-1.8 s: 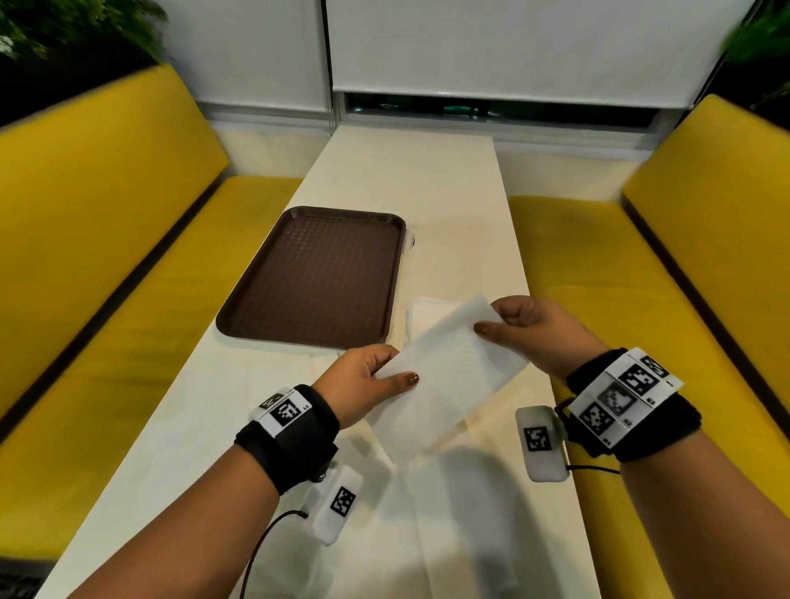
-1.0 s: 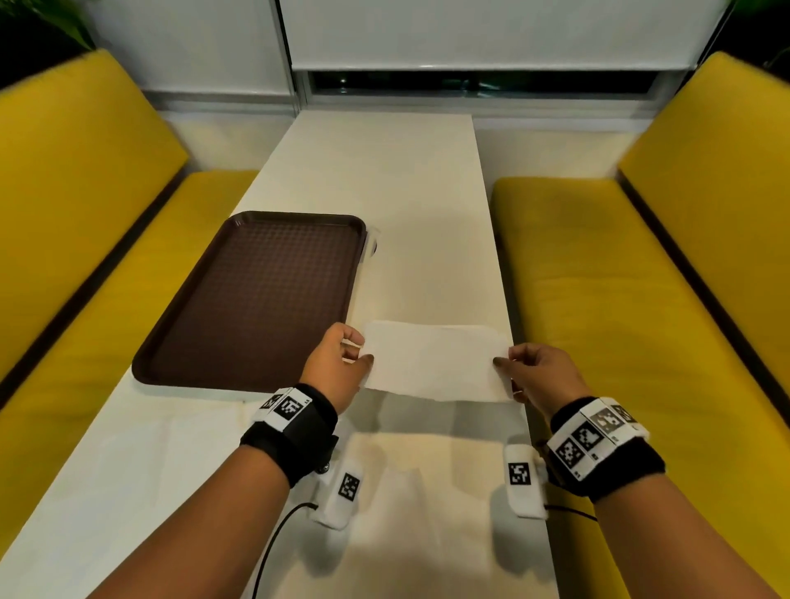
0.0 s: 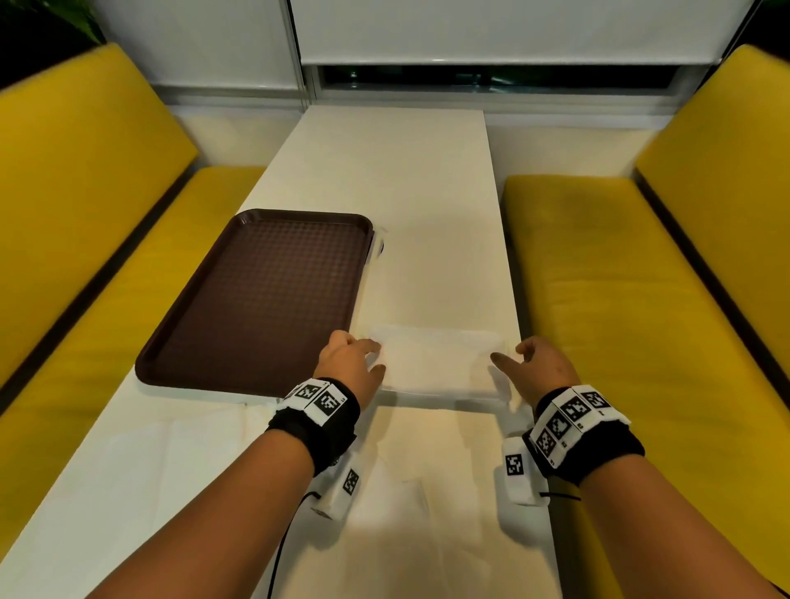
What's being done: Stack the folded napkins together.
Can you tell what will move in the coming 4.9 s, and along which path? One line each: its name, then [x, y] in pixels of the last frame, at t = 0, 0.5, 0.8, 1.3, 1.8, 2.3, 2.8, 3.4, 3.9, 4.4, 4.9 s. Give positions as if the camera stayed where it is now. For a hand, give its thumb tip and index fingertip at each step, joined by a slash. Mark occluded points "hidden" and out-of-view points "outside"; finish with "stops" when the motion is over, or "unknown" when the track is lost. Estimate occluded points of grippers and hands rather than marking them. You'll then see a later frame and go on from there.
white paper napkin: hidden outside outside outside outside [284, 458] [450, 362] [477, 317] [443, 350] [437, 360] [437, 366]
left hand: [380, 360]/[376, 344] [336, 420]/[336, 406] [341, 518]/[330, 478] [346, 506]/[332, 507] [286, 388]/[280, 407] [261, 259]/[260, 273] [369, 262]/[370, 251] [401, 303]/[382, 280] [384, 340]/[379, 334] [382, 355]/[376, 349] [393, 368]/[385, 351]
right hand: [495, 353]/[516, 352] [416, 454]/[435, 436] [373, 527]/[380, 482] [362, 538]/[374, 496] [415, 455]/[413, 474] [430, 399]/[446, 354] [544, 297]/[556, 306] [539, 287]/[546, 291] [490, 350]/[504, 342] [487, 360]/[505, 349] [475, 373]/[479, 357]

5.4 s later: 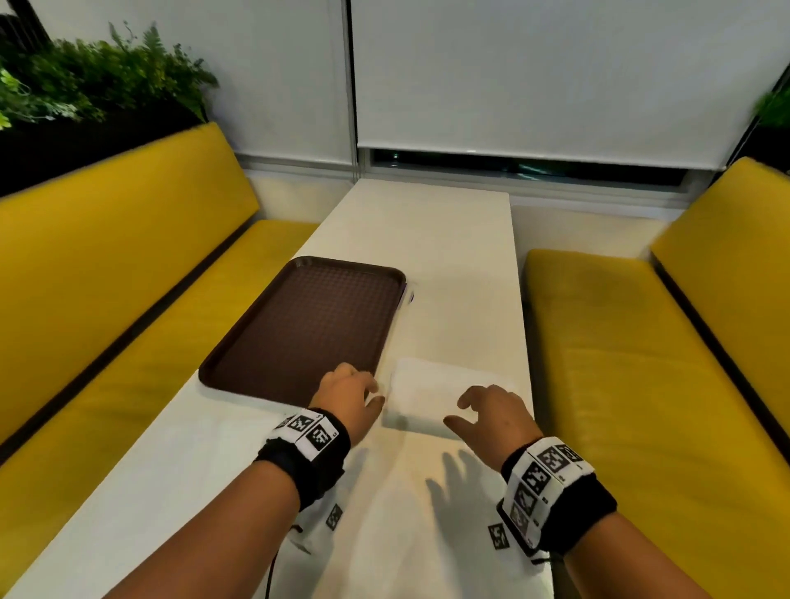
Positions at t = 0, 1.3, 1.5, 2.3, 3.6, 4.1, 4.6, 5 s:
white paper napkin: hidden [313, 586] [313, 586] [314, 529] [385, 430] [406, 462] [446, 412] [456, 395]
left hand: [381, 391]/[377, 385] [261, 552]/[246, 503] [260, 553]/[245, 503] [256, 529]/[246, 496] [300, 435]/[319, 414] [327, 422]/[328, 399] [387, 408]/[376, 393] [404, 390]/[399, 381]
right hand: [445, 411]/[458, 400] [306, 493]/[328, 456] [300, 485]/[324, 454] [344, 446]/[349, 451] [483, 427]/[477, 415] [471, 435]/[478, 414] [510, 408]/[516, 396] [509, 400]/[524, 389]

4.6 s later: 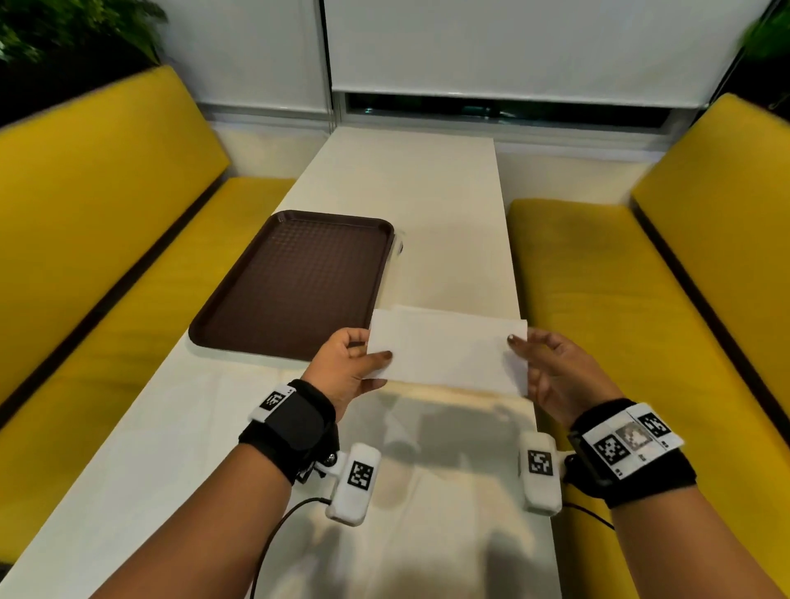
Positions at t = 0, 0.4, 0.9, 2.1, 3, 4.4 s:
white paper napkin: [447, 351] [453, 338] [450, 341] [458, 330] stops
white paper napkin: hidden hidden hidden hidden [194, 474] [201, 414]
left hand: [389, 350]/[377, 336] [403, 334]/[398, 326] [402, 334]/[401, 325] [355, 345]/[353, 345] [159, 482]/[139, 452] [134, 378]/[145, 377]
right hand: [510, 342]/[514, 332] [505, 337]/[518, 327] [495, 338]/[509, 330] [397, 357]/[405, 352] [239, 443]/[290, 427] [267, 462]/[290, 418]

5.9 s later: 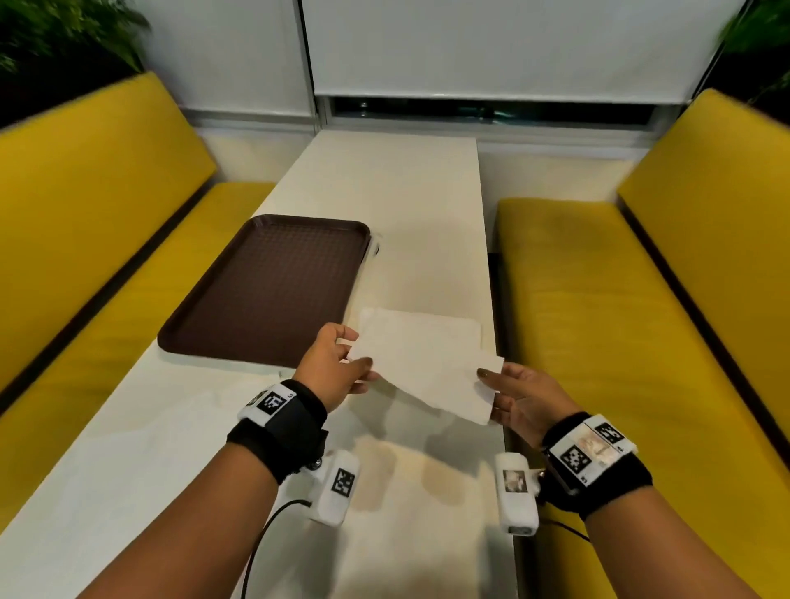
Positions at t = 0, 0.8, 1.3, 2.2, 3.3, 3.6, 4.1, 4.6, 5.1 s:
white paper napkin: [426, 368] [431, 311] [423, 313] [416, 342] [444, 334] stops
white paper napkin: hidden hidden hidden hidden [379, 577] [379, 577] [374, 560] [400, 444] [352, 425]
left hand: [367, 358]/[356, 338] [385, 303]/[385, 317] [376, 311]/[359, 299] [387, 348]/[378, 337] [346, 491]/[344, 478] [339, 522]/[336, 488] [356, 485]/[356, 418] [359, 384]/[353, 391] [329, 350]/[342, 344]
right hand: [479, 373]/[475, 368] [455, 283]/[439, 278] [469, 299]/[464, 296] [448, 357]/[451, 342] [387, 526]/[411, 476] [388, 529]/[419, 505] [405, 483]/[409, 484] [451, 446]/[461, 426] [463, 358]/[440, 378]

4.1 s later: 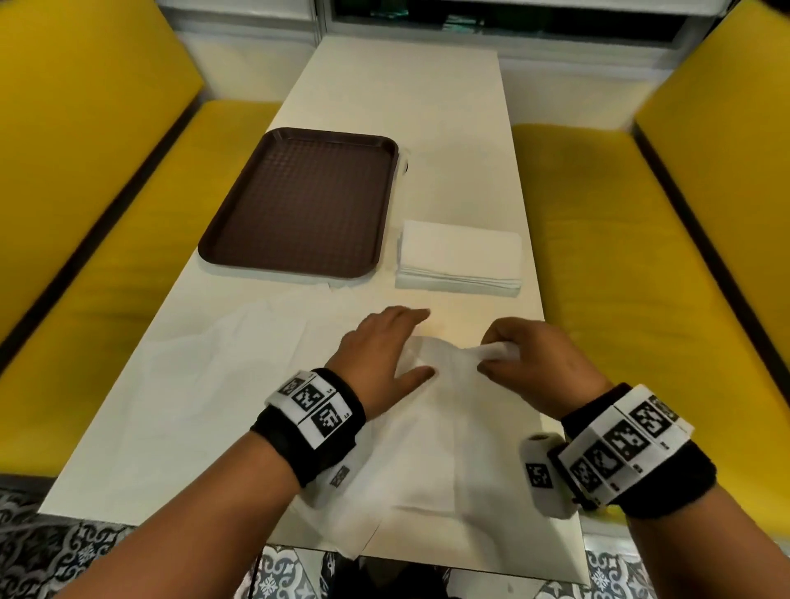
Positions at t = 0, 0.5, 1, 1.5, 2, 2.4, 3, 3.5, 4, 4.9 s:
white paper napkin: [454, 426] [485, 324] [453, 300] [451, 323] [476, 295] [467, 260] [474, 230] [460, 250] [460, 248] [443, 252]
left hand: [434, 367]/[427, 312] [448, 269]/[442, 276] [426, 232]/[442, 224] [449, 240]/[473, 227] [477, 224]/[477, 221] [441, 192]/[439, 194] [419, 228]/[413, 208] [413, 250]/[414, 249] [433, 248]/[432, 238] [347, 261]/[342, 261]
right hand: [483, 362]/[487, 362] [534, 323]/[539, 309] [573, 229]/[531, 259] [483, 310]/[481, 299] [503, 272]/[507, 268] [511, 277]/[508, 282] [516, 235]/[514, 233] [501, 247]/[514, 241] [489, 255]/[492, 232] [403, 303]/[406, 291]

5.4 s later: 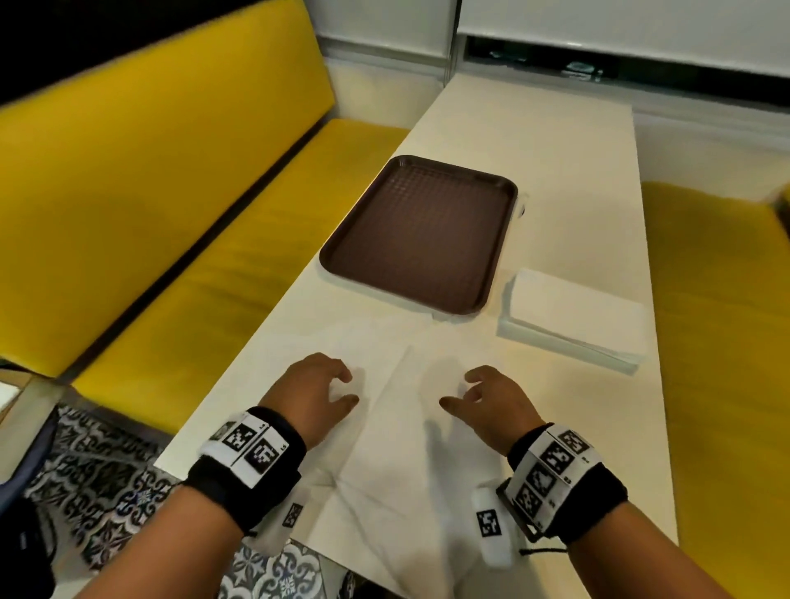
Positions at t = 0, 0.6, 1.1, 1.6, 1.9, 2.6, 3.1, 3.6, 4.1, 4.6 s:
white paper napkin: [413, 451] [430, 438] [429, 394] [458, 320] [451, 280] [465, 295] [544, 307] [532, 308] [520, 334] [520, 332]
left hand: [357, 395]/[351, 377] [369, 428]/[365, 398] [377, 338]/[389, 298] [389, 249]/[405, 255] [423, 194]/[439, 204] [553, 239]/[551, 232] [591, 232]/[592, 199] [536, 275]/[534, 258] [523, 298]/[526, 295] [541, 313]/[538, 305]
right hand: [440, 397]/[463, 380] [422, 396]/[444, 403] [418, 361]/[425, 378] [549, 283]/[485, 337] [518, 307]/[522, 286] [530, 275]/[532, 246] [666, 312]/[667, 319] [652, 309]/[663, 304] [625, 325]/[645, 321] [615, 334]/[616, 320]

